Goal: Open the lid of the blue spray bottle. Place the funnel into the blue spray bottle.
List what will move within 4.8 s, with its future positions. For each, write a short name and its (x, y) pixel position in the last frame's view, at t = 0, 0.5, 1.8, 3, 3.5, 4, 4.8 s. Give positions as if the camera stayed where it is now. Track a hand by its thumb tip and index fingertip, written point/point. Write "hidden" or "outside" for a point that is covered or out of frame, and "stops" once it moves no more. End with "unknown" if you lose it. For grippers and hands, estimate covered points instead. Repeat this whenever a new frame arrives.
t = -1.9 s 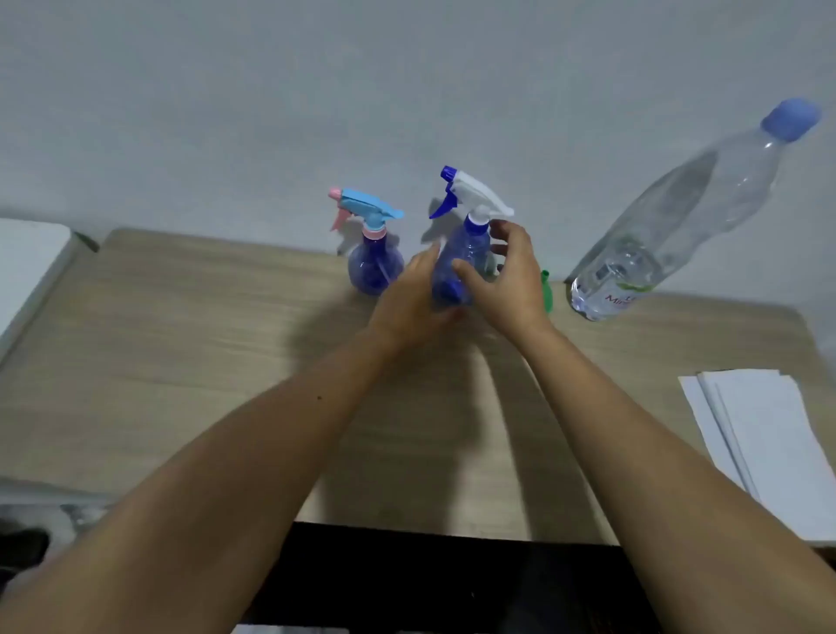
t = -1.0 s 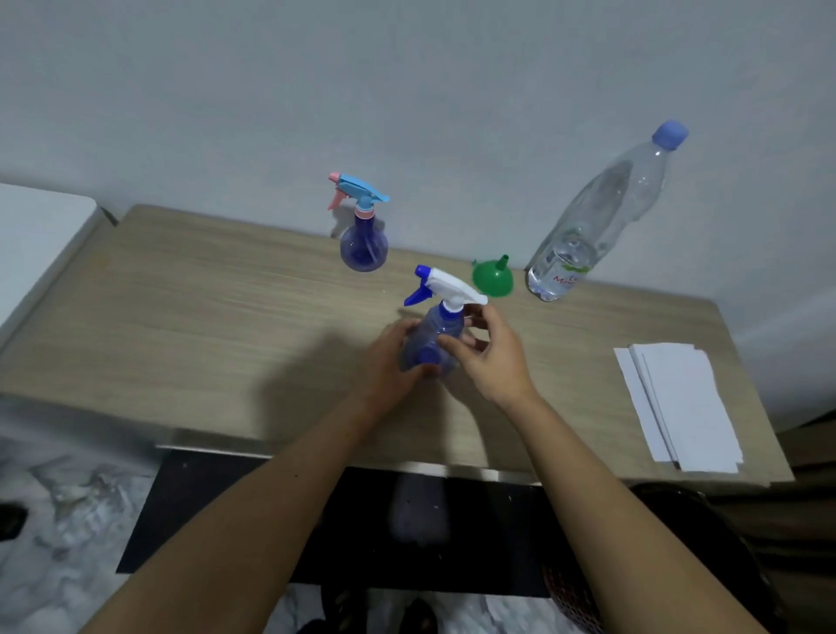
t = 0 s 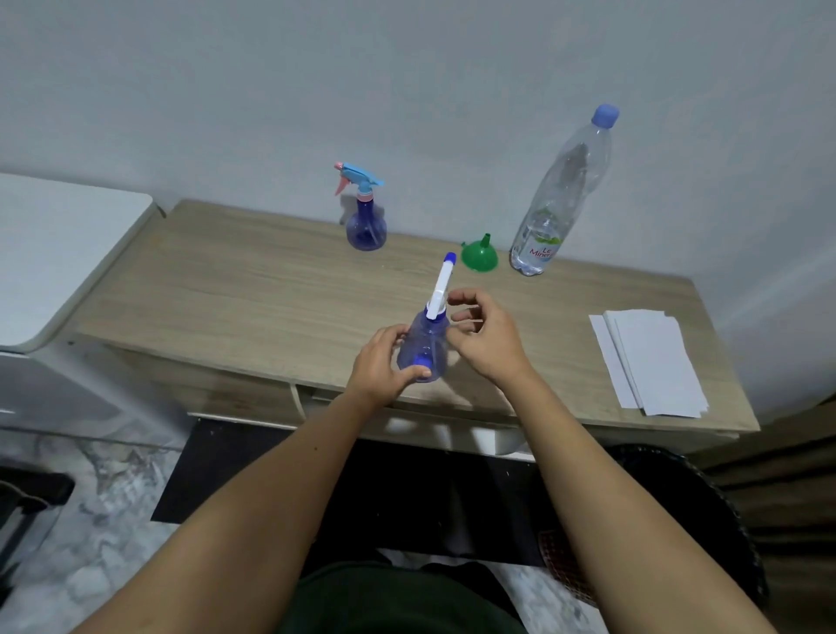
white and blue trigger spray head: (441, 285) (432, 290) (481, 205) (469, 338) stops
green plastic funnel: (479, 255) (479, 255) (479, 255) (479, 255) (479, 255) (476, 254) (481, 288)
right hand: (450, 333)/(449, 306) (448, 324)/(436, 301) (473, 244)/(504, 214) (470, 355)/(483, 336) (475, 304)/(489, 289) (463, 263)/(495, 245) (471, 299)/(488, 276)

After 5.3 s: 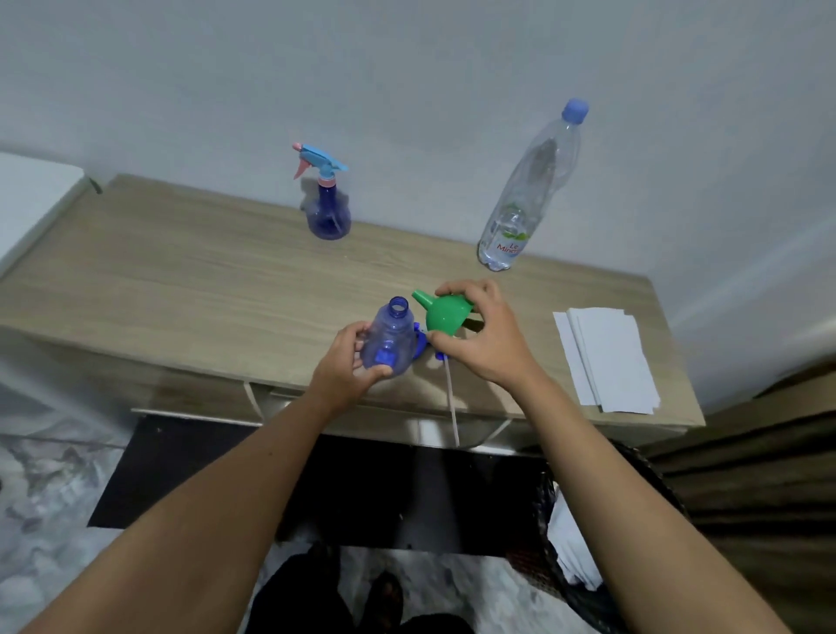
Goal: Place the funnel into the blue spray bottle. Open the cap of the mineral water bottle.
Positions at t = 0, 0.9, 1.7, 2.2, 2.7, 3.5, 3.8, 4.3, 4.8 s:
green plastic funnel: (447, 312) (404, 287) stops
clear mineral water bottle: (529, 192) (529, 192) (529, 192) (529, 192) (529, 192) (529, 189) (535, 194) (552, 270) (540, 332)
light blue bottle cap: (575, 111) (575, 111) (575, 111) (575, 111) (575, 111) (573, 111) (580, 119) (614, 187) (608, 260)
left hand: (392, 371)/(371, 332) (389, 371)/(372, 328) (392, 371)/(367, 329) (403, 399)/(361, 366) (511, 365)/(479, 336) (539, 228)/(500, 199) (544, 234)/(510, 205) (554, 317)/(524, 277) (539, 385)/(517, 335)
right hand: (432, 340)/(439, 299) (373, 326)/(393, 261) (376, 321)/(398, 264) (430, 322)/(445, 268) (545, 301)/(547, 266) (531, 185)/(558, 152) (538, 190)/(566, 154) (561, 270)/(598, 219) (549, 346)/(589, 290)

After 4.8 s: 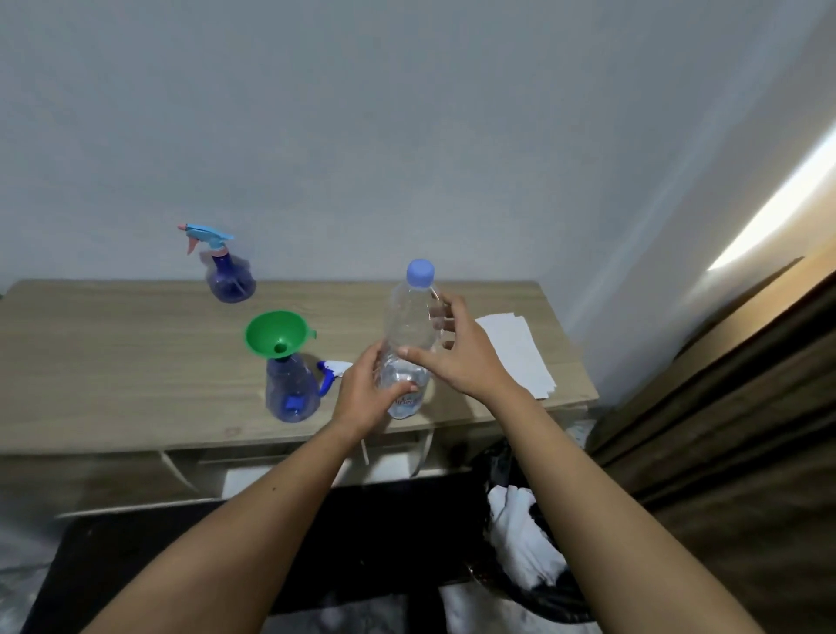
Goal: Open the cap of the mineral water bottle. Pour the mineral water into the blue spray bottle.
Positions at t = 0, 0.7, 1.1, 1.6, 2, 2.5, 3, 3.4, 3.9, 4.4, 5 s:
clear mineral water bottle: (410, 344) (407, 340) (406, 342) (408, 340) (399, 341) (397, 339) (398, 336) (396, 335) (400, 332) (406, 334) (407, 341)
light blue bottle cap: (421, 272) (407, 264) (404, 264) (415, 264) (418, 271) (457, 274) (454, 382) (446, 396) (451, 395) hidden hidden
left hand: (417, 390)/(396, 351) (411, 381)/(385, 341) (408, 382)/(381, 341) (411, 384)/(384, 344) (410, 387)/(385, 346) (409, 388)/(382, 346) (419, 384)/(397, 345) (418, 385)/(389, 345) (410, 391)/(383, 347) (327, 422)/(310, 402) (292, 387)/(279, 359)
right hand: (399, 352)/(431, 299) (410, 272)/(413, 261) (399, 276)/(413, 264) (409, 272)/(419, 262) (398, 288)/(405, 262) (451, 291)/(446, 264) (452, 397)/(449, 378) (444, 412)/(443, 391) (425, 359)/(439, 325) (383, 356)/(419, 326) (386, 357)/(420, 325)

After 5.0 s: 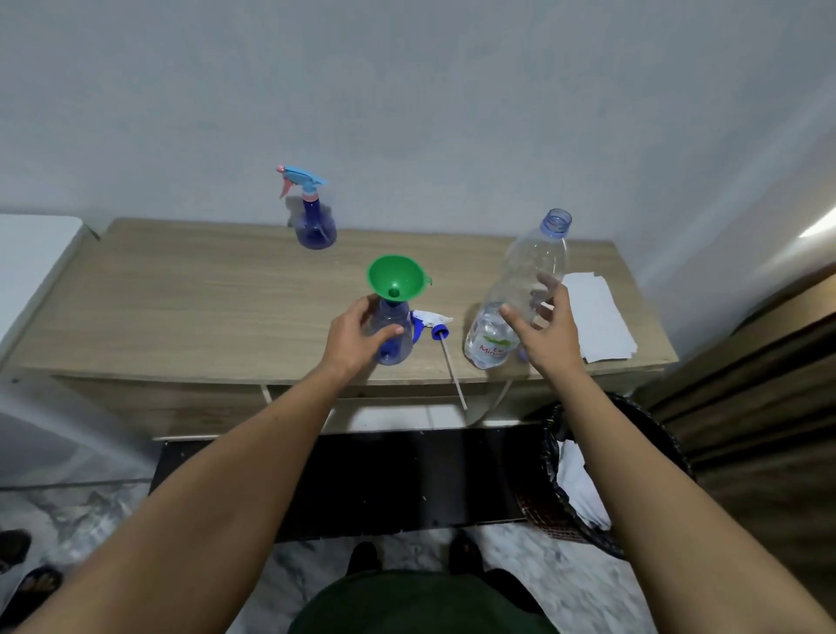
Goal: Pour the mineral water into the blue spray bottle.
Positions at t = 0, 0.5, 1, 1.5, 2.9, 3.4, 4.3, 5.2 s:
clear mineral water bottle: (519, 294) (534, 289) (505, 324) (511, 342) (512, 334) (502, 338) (511, 265) (516, 247)
right hand: (502, 308)/(534, 278) (524, 286)/(551, 271) (490, 314)/(510, 286) (485, 335)/(506, 303) (484, 333)/(501, 294) (476, 339)/(497, 301) (498, 273)/(527, 254) (503, 263)/(524, 235)

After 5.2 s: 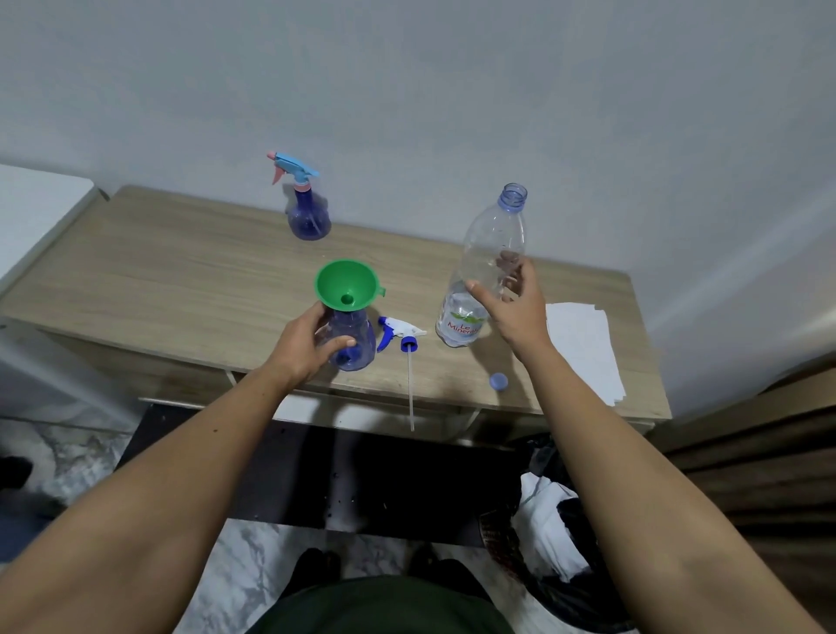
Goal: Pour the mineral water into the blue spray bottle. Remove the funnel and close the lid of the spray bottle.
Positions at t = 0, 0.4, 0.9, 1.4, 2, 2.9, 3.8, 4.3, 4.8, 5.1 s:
white and blue trigger spray head: (400, 329) (400, 329) (400, 329) (400, 329) (400, 329) (400, 329) (406, 315) (413, 228) (363, 184) (363, 168)
green plastic funnel: (347, 285) (347, 285) (343, 287) (348, 274) (382, 278) (388, 281) (364, 273) stops
right hand: (469, 284)/(501, 256) (463, 305)/(509, 291) (365, 322)/(369, 300) (375, 294)/(376, 288) (403, 298)/(405, 291) (401, 311)/(407, 300) (396, 341)/(407, 307) (393, 269)/(421, 225) (345, 225)/(371, 182) (346, 210)/(374, 167)

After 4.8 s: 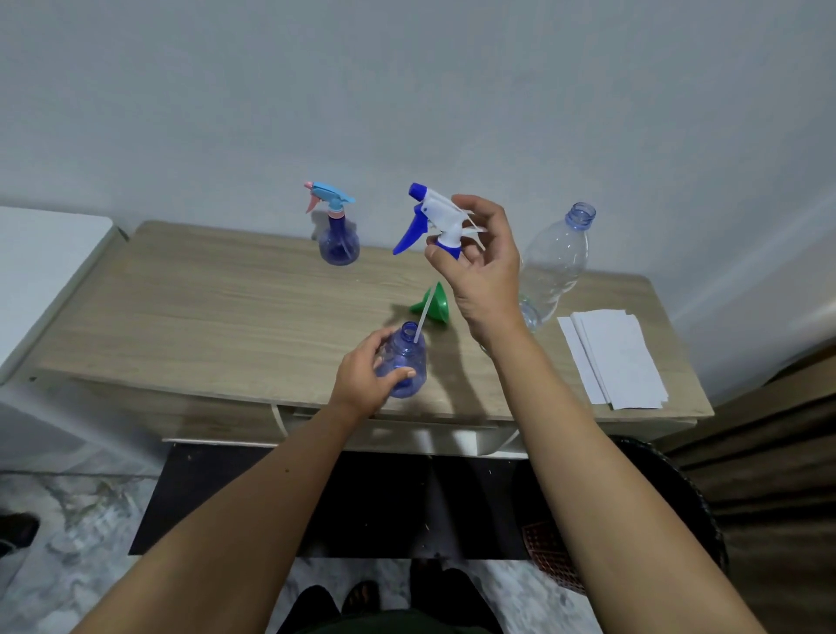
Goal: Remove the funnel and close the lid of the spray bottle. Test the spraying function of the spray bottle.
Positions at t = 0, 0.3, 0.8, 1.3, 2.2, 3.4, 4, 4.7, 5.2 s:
white and blue trigger spray head: (443, 214) (445, 199) (422, 283) (413, 315) (416, 308) stops
left hand: (410, 374)/(398, 333) (409, 373)/(397, 333) (411, 373)/(397, 336) (411, 371)/(394, 335) (413, 373)/(399, 334) (412, 374)/(396, 338) (414, 375)/(399, 339) (414, 378)/(400, 339) (370, 372)/(354, 336)
right hand: (429, 255)/(454, 212) (433, 241)/(460, 198) (417, 306)/(430, 273) (408, 334)/(410, 312) (404, 344)/(420, 333) (404, 349)/(424, 329) (417, 343)/(418, 319) (417, 343)/(419, 325) (401, 341)/(438, 304)

